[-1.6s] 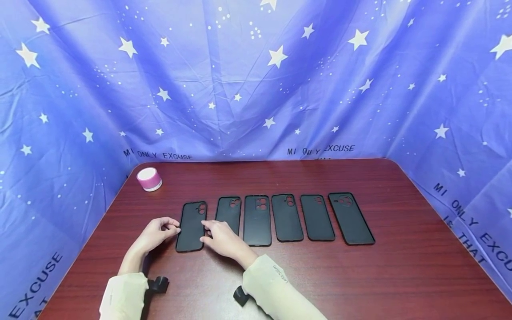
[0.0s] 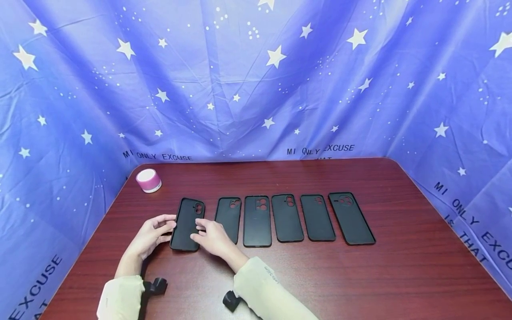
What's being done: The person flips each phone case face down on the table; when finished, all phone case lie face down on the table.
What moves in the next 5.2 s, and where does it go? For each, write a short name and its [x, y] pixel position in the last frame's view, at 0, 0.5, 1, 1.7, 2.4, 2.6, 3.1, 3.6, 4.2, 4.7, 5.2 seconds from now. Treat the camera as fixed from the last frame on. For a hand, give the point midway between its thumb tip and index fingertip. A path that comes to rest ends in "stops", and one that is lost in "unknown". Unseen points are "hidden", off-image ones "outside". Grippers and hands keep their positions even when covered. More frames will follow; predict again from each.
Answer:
left hand: [180, 222] [182, 222] [185, 221] [189, 225] [182, 218] [182, 218] [182, 219] [184, 213] [214, 214] stops
right hand: [195, 229] [193, 227] [191, 226] [195, 224] [203, 226] [204, 226] [207, 223] [227, 211] [239, 213] stops

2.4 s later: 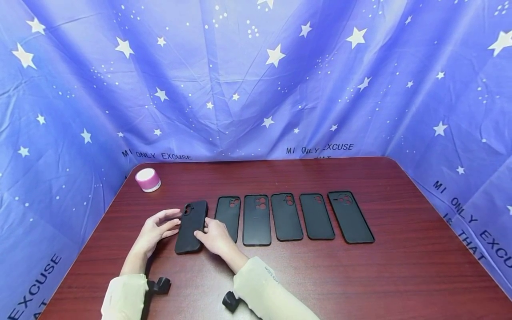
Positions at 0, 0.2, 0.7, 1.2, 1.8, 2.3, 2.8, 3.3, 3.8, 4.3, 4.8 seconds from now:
left hand: [181, 217] [182, 217] [182, 219] [184, 212] [214, 213] [220, 216] [217, 216] [217, 218] [218, 214] [222, 210] [225, 214]
right hand: [203, 225] [203, 225] [207, 222] [226, 210] [238, 212] [238, 213] [238, 214] [232, 217] [230, 217] stops

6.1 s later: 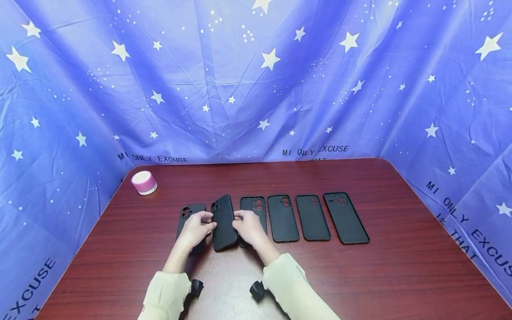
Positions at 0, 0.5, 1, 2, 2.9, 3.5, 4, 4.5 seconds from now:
left hand: [216, 221] [214, 220] [214, 220] [239, 210] [246, 214] stops
right hand: [236, 219] [235, 221] [236, 221] [260, 210] [266, 212] stops

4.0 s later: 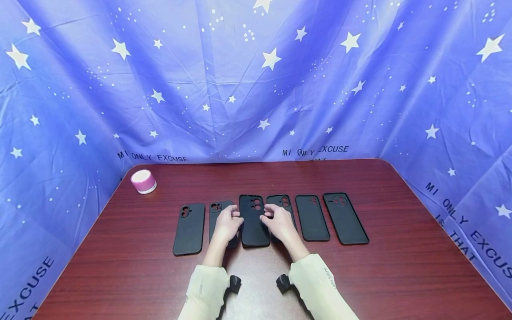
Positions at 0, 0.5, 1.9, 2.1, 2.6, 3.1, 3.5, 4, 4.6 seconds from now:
right hand: [266, 212] [263, 213] [253, 214] [253, 214] [256, 211] [262, 211] [267, 214] [267, 216] [265, 218]

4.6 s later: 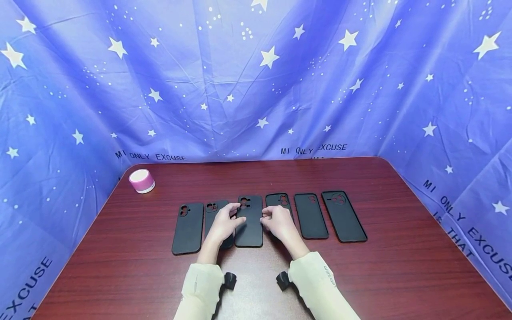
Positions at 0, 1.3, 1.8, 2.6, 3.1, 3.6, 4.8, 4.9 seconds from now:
black phone case: [250, 221] [244, 222] [240, 223] stops
left hand: [245, 212] [248, 209] [255, 207] [273, 208] [274, 211] [273, 210] [269, 208] [269, 207]
right hand: [264, 217] [258, 216] [259, 215] [293, 200] [294, 204] [293, 205] [283, 208] [283, 208]

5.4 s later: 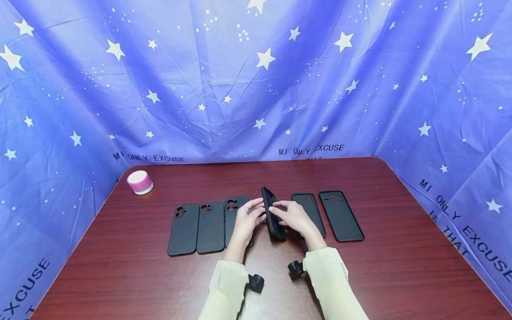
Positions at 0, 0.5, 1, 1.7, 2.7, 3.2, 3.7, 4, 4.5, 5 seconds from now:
black phone case: [274, 213] [273, 212] [274, 214] [273, 215] [264, 217] stops
left hand: [266, 204] [269, 205] [270, 207] [271, 207] [266, 208] [264, 207] [279, 207] [293, 211] [300, 215] [300, 213]
right hand: [275, 207] [274, 205] [276, 203] [283, 207] [278, 213] [280, 211] [304, 200] [315, 199] [319, 205] [318, 206]

